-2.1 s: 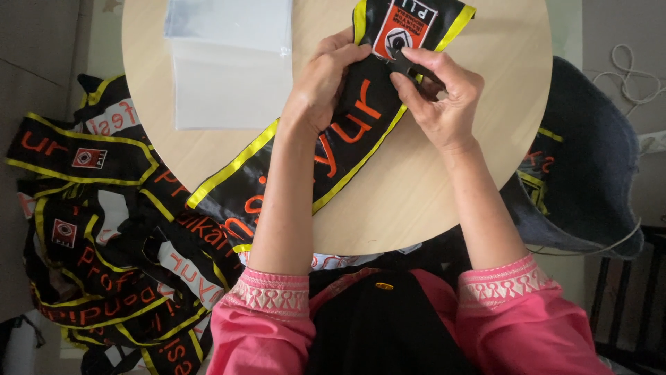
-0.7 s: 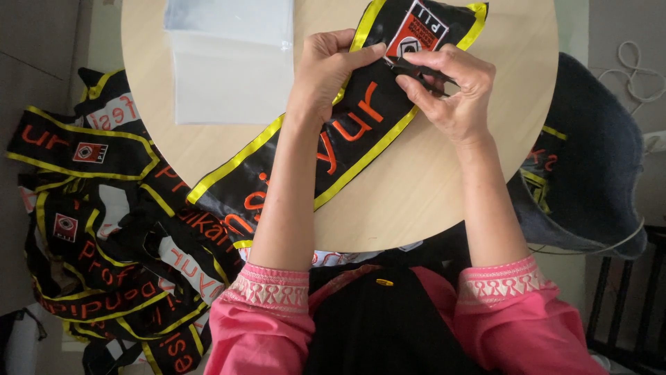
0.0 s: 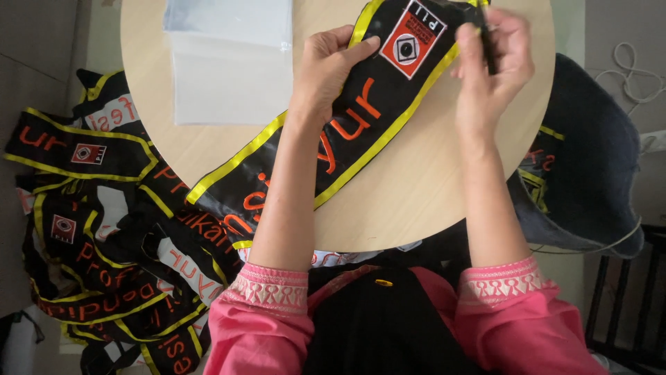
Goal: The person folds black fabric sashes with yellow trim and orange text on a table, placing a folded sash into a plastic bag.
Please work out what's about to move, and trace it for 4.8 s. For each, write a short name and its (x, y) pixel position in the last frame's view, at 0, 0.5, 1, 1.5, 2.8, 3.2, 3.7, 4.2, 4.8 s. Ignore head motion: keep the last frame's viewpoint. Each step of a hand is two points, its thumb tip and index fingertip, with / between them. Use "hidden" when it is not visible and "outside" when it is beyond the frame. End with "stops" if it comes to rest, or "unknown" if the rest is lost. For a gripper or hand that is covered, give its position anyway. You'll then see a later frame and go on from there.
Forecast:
black sash with yellow trim and orange text: (331, 146) (338, 146) (343, 143) (310, 151) (306, 152) (307, 153) (307, 152) (307, 152) (301, 169)
black thread snips: (484, 36) (436, 60) (472, 33) (448, 92) (449, 89) (445, 91) (445, 90) (454, 87) (448, 81)
left hand: (380, 38)/(384, 40) (370, 38)/(377, 20) (377, 48)/(376, 27) (409, 80)/(408, 66) (410, 81)/(408, 65) (410, 79)/(407, 65) (409, 80)/(407, 66) (412, 81)/(390, 40) (419, 62)/(406, 54)
right hand: (462, 38)/(471, 27) (422, 64)/(415, 48) (445, 40)/(452, 28) (427, 92)/(438, 87) (429, 87)/(439, 86) (427, 85)/(434, 84) (426, 87)/(435, 84) (432, 81)/(439, 78) (432, 82)/(447, 76)

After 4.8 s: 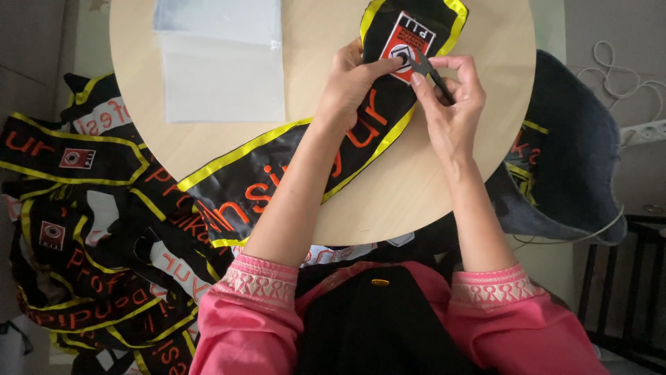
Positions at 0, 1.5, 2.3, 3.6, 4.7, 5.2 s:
black sash with yellow trim and orange text: (291, 165) (290, 163) (295, 164) (329, 172) (365, 157) (308, 176)
black thread snips: (431, 75) (432, 77) (440, 73) (509, 77) (473, 122) (485, 81)
left hand: (402, 58)/(390, 51) (409, 62)/(395, 47) (400, 47)/(395, 60) (424, 144)/(425, 145) (338, 86)/(314, 59) (382, 135)/(386, 125)
right hand: (415, 76)/(430, 71) (418, 76)/(431, 76) (425, 71)/(435, 63) (490, 73)/(506, 66) (452, 129)/(467, 116) (467, 89)/(472, 78)

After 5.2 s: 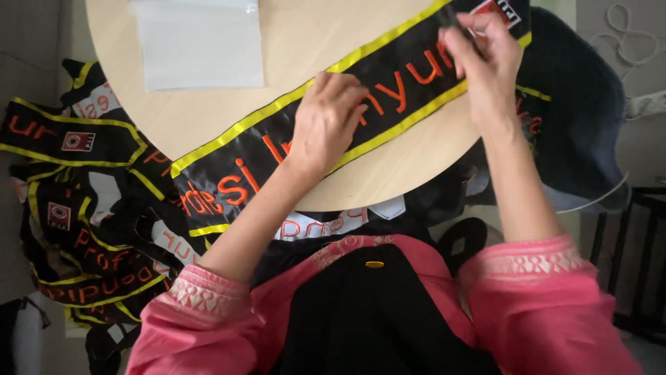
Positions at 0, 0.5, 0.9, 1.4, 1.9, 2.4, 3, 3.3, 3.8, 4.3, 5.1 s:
black sash with yellow trim and orange text: (283, 141) (286, 143) (283, 145) (284, 144) (282, 145) (283, 144) (283, 145) (284, 145) (336, 117) (313, 137) (307, 131)
black thread snips: (461, 31) (418, 104) (415, 106) (415, 105) (416, 107) (417, 104) (426, 101) (407, 87) (449, 53) (441, 102) (417, 107)
left hand: (357, 95)/(361, 84) (358, 108)/(378, 93) (360, 108)/(377, 95) (359, 109)/(377, 94) (362, 108)/(378, 95) (361, 109)/(379, 94) (362, 108)/(378, 94) (334, 91)/(345, 48) (310, 153)/(336, 124) (383, 153)/(384, 131) (364, 148)/(380, 135)
right hand: (443, 41)/(448, 29) (400, 111)/(409, 96) (399, 113)/(407, 98) (398, 112)/(404, 99) (398, 111)/(401, 101) (399, 110)/(404, 97) (408, 103)/(410, 91) (392, 96)/(398, 81) (429, 57)/(437, 45) (419, 113)/(421, 95) (402, 124)/(398, 104)

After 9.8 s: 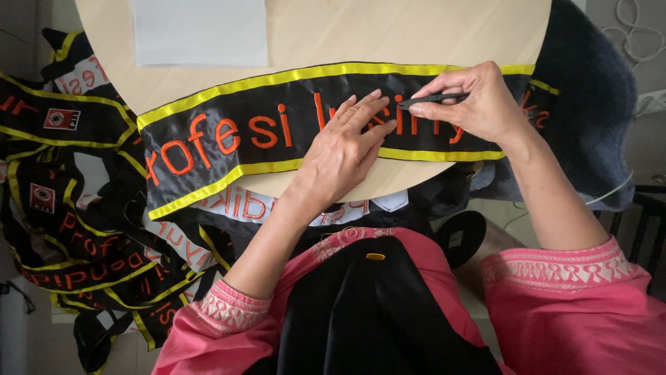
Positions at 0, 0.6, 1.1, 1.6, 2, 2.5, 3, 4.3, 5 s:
black sash with yellow trim and orange text: (314, 119) (314, 118) (322, 120) (366, 106) (365, 116) (358, 119) stops
black thread snips: (431, 99) (430, 99) (426, 86) (493, 23) (435, 64) (422, 98) (415, 94) stops
left hand: (380, 137)/(393, 124) (380, 136)/(392, 123) (396, 135)/(411, 120) (332, 148)/(326, 110) (338, 141)/(337, 107) (359, 143)/(382, 112) (360, 149)/(383, 118) stops
right hand: (413, 115)/(410, 99) (410, 113)/(410, 98) (410, 85)/(415, 75) (466, 24)/(474, 16) (414, 71)/(415, 60) (408, 112)/(406, 91) (401, 110)/(398, 88) stops

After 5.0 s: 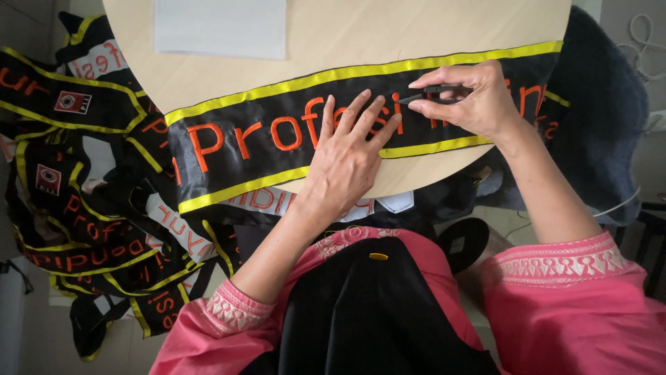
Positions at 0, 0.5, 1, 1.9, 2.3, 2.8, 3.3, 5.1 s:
black sash with yellow trim and orange text: (368, 119) (368, 118) (367, 119) (367, 118) (372, 104) (402, 100) (408, 103) (372, 84)
black thread snips: (429, 95) (430, 97) (430, 99) (427, 97) (456, 49) (478, 28) (530, 1) hidden
left hand: (372, 147)/(397, 116) (372, 147)/(397, 117) (373, 148)/(398, 117) (373, 147)/(399, 117) (406, 128)/(431, 96) (341, 155)/(331, 112) (302, 142)/(280, 113) (237, 96)/(235, 96)
right hand: (412, 108)/(411, 88) (410, 110)/(409, 92) (415, 112)/(415, 97) (407, 111)/(407, 97) (448, 56)/(448, 47) (463, 29)/(469, 23) outside unknown

